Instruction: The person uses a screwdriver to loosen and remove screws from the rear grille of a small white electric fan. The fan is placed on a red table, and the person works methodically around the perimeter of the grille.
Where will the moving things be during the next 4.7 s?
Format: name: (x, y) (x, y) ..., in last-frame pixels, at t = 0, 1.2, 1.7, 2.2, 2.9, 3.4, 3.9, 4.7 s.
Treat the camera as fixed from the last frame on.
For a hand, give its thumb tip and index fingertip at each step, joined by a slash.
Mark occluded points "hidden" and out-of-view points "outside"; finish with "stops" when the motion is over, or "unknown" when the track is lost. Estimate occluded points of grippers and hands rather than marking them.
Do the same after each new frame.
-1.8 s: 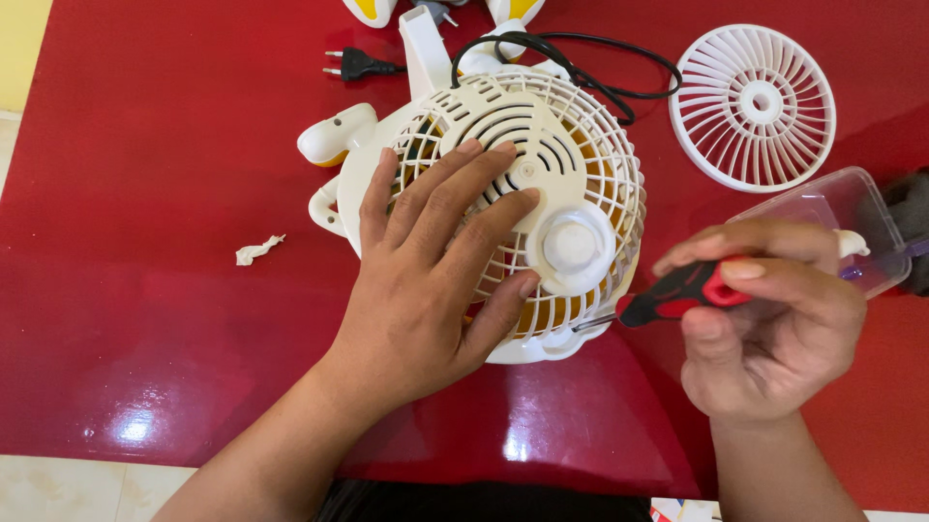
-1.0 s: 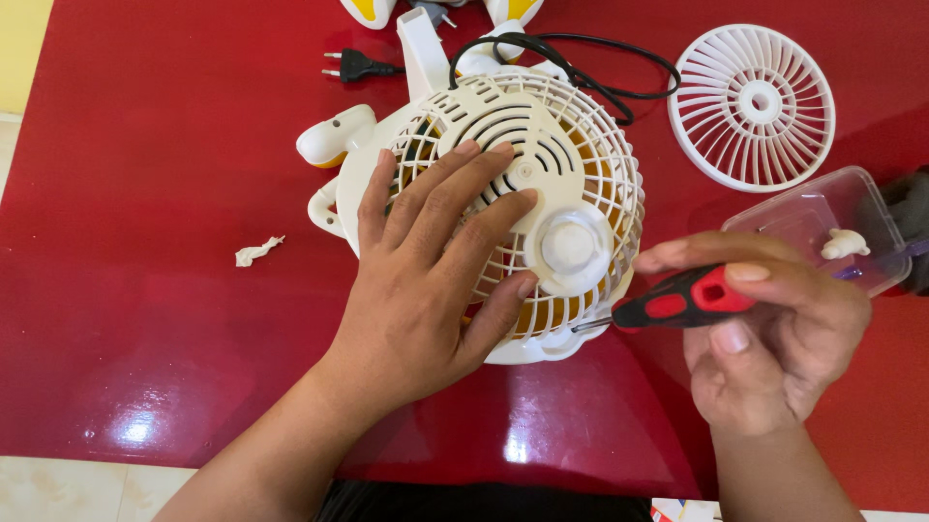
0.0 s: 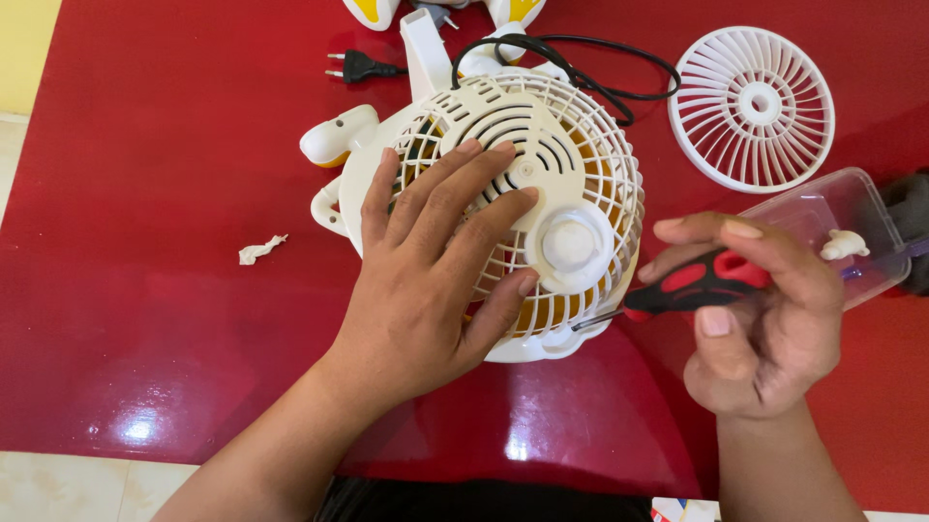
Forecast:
red and black screwdriver: (679, 287) (689, 298) (695, 296) (699, 296) (689, 289) (680, 284) (676, 278) (701, 280)
left hand: (532, 273)/(527, 195) (531, 273)/(525, 197) (530, 272)/(527, 196) (531, 272)/(528, 197) (529, 272)/(526, 196) (528, 272)/(526, 196) (536, 281)/(529, 191) (544, 332)/(565, 213)
right hand: (701, 307)/(732, 236) (684, 314)/(744, 250) (711, 305)/(767, 265) (722, 305)/(786, 262) (729, 300)/(756, 244) (724, 299)/(762, 241) (677, 281)/(751, 221) (735, 286)/(794, 240)

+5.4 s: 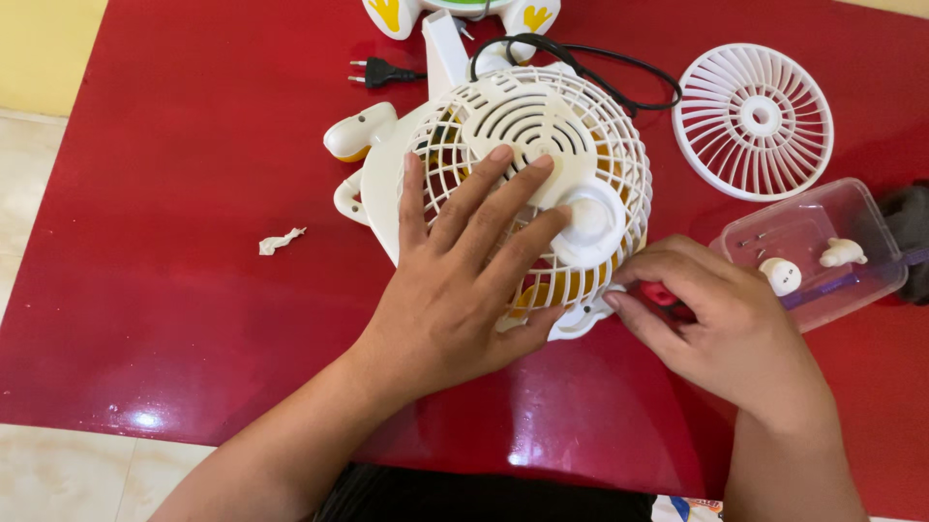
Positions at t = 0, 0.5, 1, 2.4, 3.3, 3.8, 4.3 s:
red and black screwdriver: (660, 296) (636, 306) (654, 301) (708, 301) (682, 308) (678, 313) (673, 318)
left hand: (560, 309)/(567, 210) (573, 316)/(563, 213) (542, 350)/(622, 278) (549, 336)/(576, 245) (550, 333)/(570, 244) (551, 331)/(567, 248) (554, 332)/(566, 253)
right hand: (614, 301)/(631, 275) (599, 301)/(615, 287) (609, 277)/(624, 270) (631, 310)/(642, 254) (623, 305)/(636, 267) (626, 305)/(634, 273) (623, 305)/(636, 275)

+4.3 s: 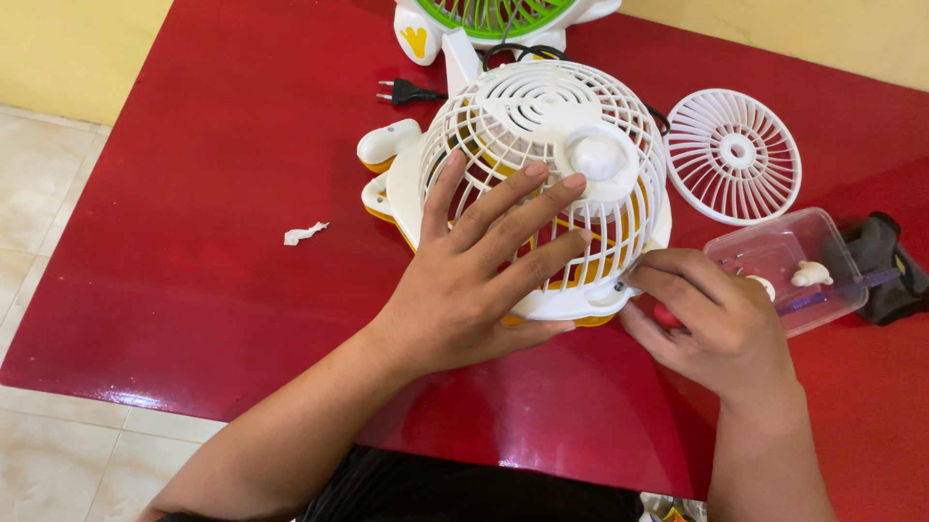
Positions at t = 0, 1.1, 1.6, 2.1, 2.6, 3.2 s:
red and black screwdriver: (666, 315) (658, 300) (652, 290) (655, 278) (700, 298) (671, 358)
white and yellow electric fan: (528, 190) (527, 196) (525, 202) (517, 199) (520, 208) (527, 208)
left hand: (563, 322)/(579, 245) (557, 334)/(594, 274) (564, 328)/(596, 283) (561, 338)/(599, 289) (563, 346)/(599, 295) (584, 345)/(610, 278)
right hand: (621, 305)/(635, 275) (610, 302)/(634, 275) (605, 306)/(647, 279) (601, 302)/(651, 269) (653, 288)/(693, 272) (621, 334)/(646, 314)

